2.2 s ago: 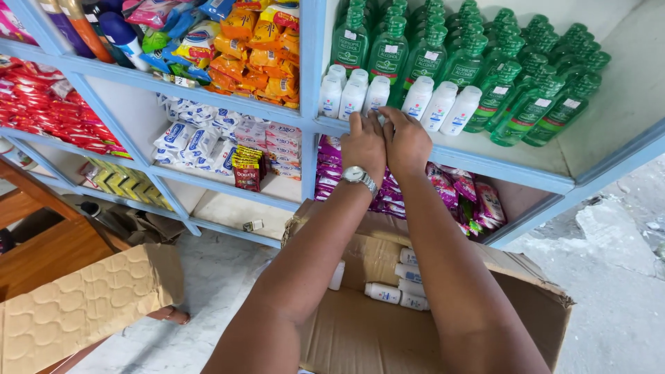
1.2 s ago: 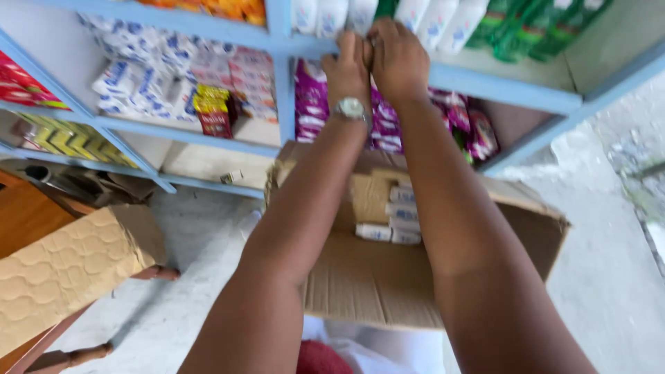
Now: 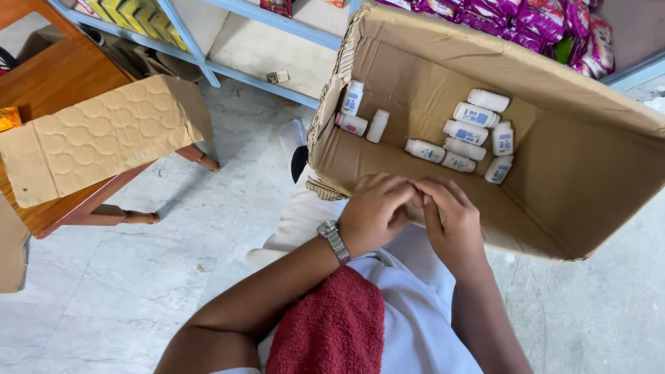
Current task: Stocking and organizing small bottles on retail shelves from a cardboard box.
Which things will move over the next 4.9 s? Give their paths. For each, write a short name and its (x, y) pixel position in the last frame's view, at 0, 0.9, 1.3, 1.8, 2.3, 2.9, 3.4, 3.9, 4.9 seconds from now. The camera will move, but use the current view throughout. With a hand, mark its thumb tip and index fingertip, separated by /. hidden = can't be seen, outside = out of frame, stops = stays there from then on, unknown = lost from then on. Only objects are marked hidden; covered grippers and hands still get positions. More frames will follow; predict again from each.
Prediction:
open cardboard box: (478, 135) (489, 136) (490, 140) (508, 143) (519, 150) (520, 113) stops
small white powder bottle: (377, 126) (377, 126) (377, 126) hidden hidden (439, 178) (491, 134) (513, 92) outside
left hand: (403, 210)/(413, 197) (407, 221)/(414, 210) (406, 222)/(409, 208) (442, 141)/(438, 124) (426, 149)/(416, 135) (441, 163)/(422, 167) (485, 135)/(488, 114) (498, 87)/(511, 63) outside
right hand: (427, 196)/(419, 180) (421, 226)/(423, 202) (421, 226)/(421, 204) (429, 235)/(424, 214) (435, 252)/(430, 230) (447, 196)/(448, 162) (489, 156)/(491, 122) (511, 122)/(530, 87) outside

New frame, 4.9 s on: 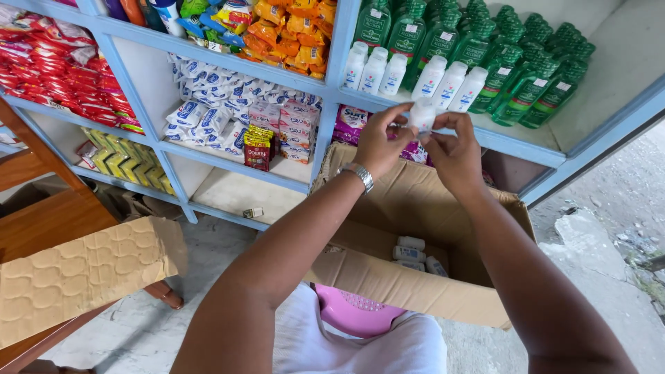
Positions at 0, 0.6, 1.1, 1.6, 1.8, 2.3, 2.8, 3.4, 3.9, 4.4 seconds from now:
open cardboard box: (421, 239) (421, 239) (421, 239) (421, 239) (421, 239) (412, 246) (413, 267) (416, 286) (414, 280) (415, 281)
small white powder bottle: (421, 116) (393, 84) (390, 78) stops
small white powder bottle: (404, 253) (404, 253) (404, 253) (404, 253) (404, 253) (404, 253) (404, 253) (404, 253) (393, 252) (372, 289)
left hand: (416, 131)/(413, 106) (378, 105)/(385, 73) (379, 120)/(385, 85) (377, 183)/(383, 143) (392, 240)/(388, 209) (382, 307)/(380, 301) (370, 334)/(370, 315) (365, 354)/(368, 326) (368, 318)/(367, 297) (358, 308)/(353, 290)
right hand: (424, 138)/(439, 121) (399, 110)/(407, 85) (391, 123)/(398, 91) (387, 151)/(399, 106) (394, 185)/(400, 142) (408, 249)/(397, 235) (422, 267)/(418, 244) (428, 261)/(432, 249) (401, 256)/(407, 239) (394, 307)/(382, 289)

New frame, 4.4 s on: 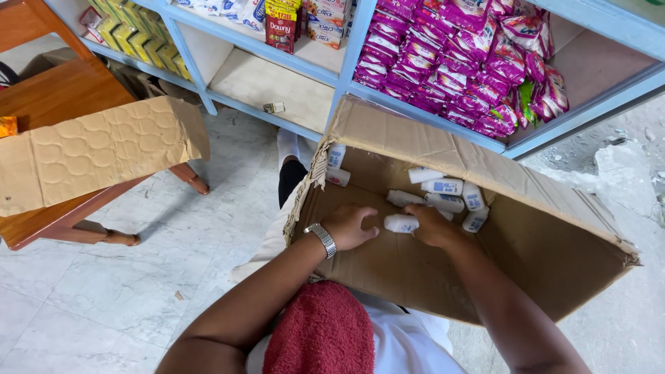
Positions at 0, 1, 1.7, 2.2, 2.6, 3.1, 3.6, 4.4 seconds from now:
small white powder bottle: (401, 223) (477, 224) outside outside outside outside outside outside
left hand: (378, 233)/(374, 212) (467, 252)/(464, 197) (536, 39)/outside outside outside outside outside outside
right hand: (414, 232)/(405, 212) (471, 251)/(470, 210) (545, 39)/(571, 0) outside outside outside outside outside

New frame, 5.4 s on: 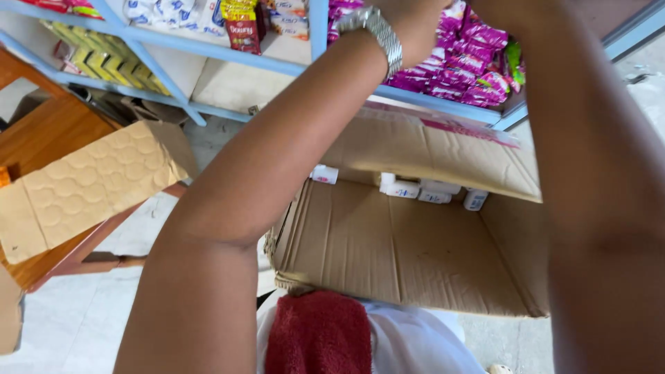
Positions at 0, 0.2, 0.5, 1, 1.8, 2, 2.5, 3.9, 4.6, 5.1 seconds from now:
small white powder bottle: (315, 170) (315, 170) (315, 170) (330, 184) (350, 204) (355, 208) (364, 219) (409, 259) (493, 274) outside
left hand: (428, 29)/(452, 1) (455, 87)/(494, 71) (399, 218)/(418, 222) (365, 181)/(358, 157) (349, 164)/(342, 148) (360, 185)/(354, 171) (365, 207)/(357, 191) (394, 269)/(393, 241) (443, 285)/(471, 233) (481, 78)/outside

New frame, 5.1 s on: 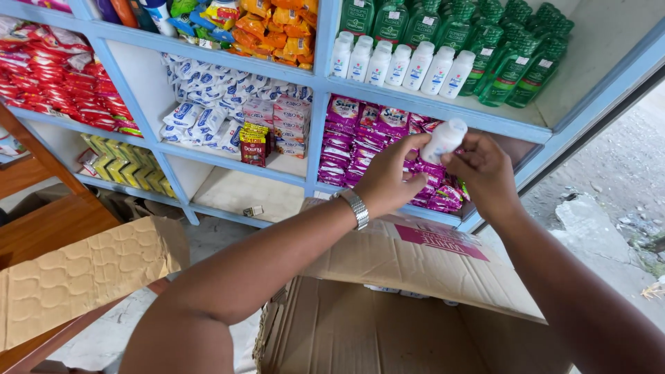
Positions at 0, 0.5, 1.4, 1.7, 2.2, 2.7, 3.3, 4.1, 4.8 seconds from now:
open cardboard box: (400, 301) (400, 301) (400, 301) (400, 301) (400, 301) (400, 301) (426, 275) (408, 249) (405, 272)
small white powder bottle: (444, 141) (427, 89) (396, 77) (397, 77) (399, 74) hidden hidden hidden hidden
left hand: (427, 180)/(427, 135) (409, 139)/(413, 90) (388, 111)/(393, 93) (394, 109)/(393, 95) (384, 118)/(393, 92) (375, 204)/(385, 180) (311, 279)/(306, 269) (285, 283)/(286, 232) (373, 373)/(376, 339)
right hand: (446, 160)/(452, 141) (427, 105)/(437, 89) (401, 93)/(410, 86) (403, 93)/(409, 85) (404, 117)/(412, 95) (441, 197)/(435, 167) (507, 311)/(501, 284) (469, 311)/(466, 288) (439, 342)/(424, 313)

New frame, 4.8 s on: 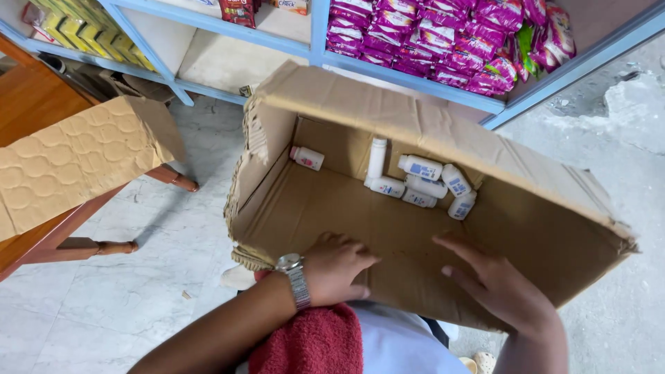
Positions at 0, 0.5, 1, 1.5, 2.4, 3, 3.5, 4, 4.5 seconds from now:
open cardboard box: (421, 197) (418, 204) (421, 202) (415, 228) stops
small white powder bottle: (455, 180) (455, 180) (455, 180) (452, 185) (406, 246) (408, 257) (435, 246) hidden outside
left hand: (365, 295)/(374, 259) (305, 308)/(298, 295) (348, 285)/(348, 260) (414, 266)/(421, 245) (392, 266)/(386, 231) (396, 245)/(391, 223) (409, 243)/(399, 217) (438, 278)/(440, 233) (545, 158)/(554, 94)
right hand: (445, 274)/(434, 241) (487, 232)/(496, 183) (431, 274)/(418, 253) (463, 191)/(459, 172) (422, 242)/(415, 218) (410, 237)/(404, 216) (420, 242)/(417, 217) (463, 279)/(484, 238) (578, 157)/(620, 109)

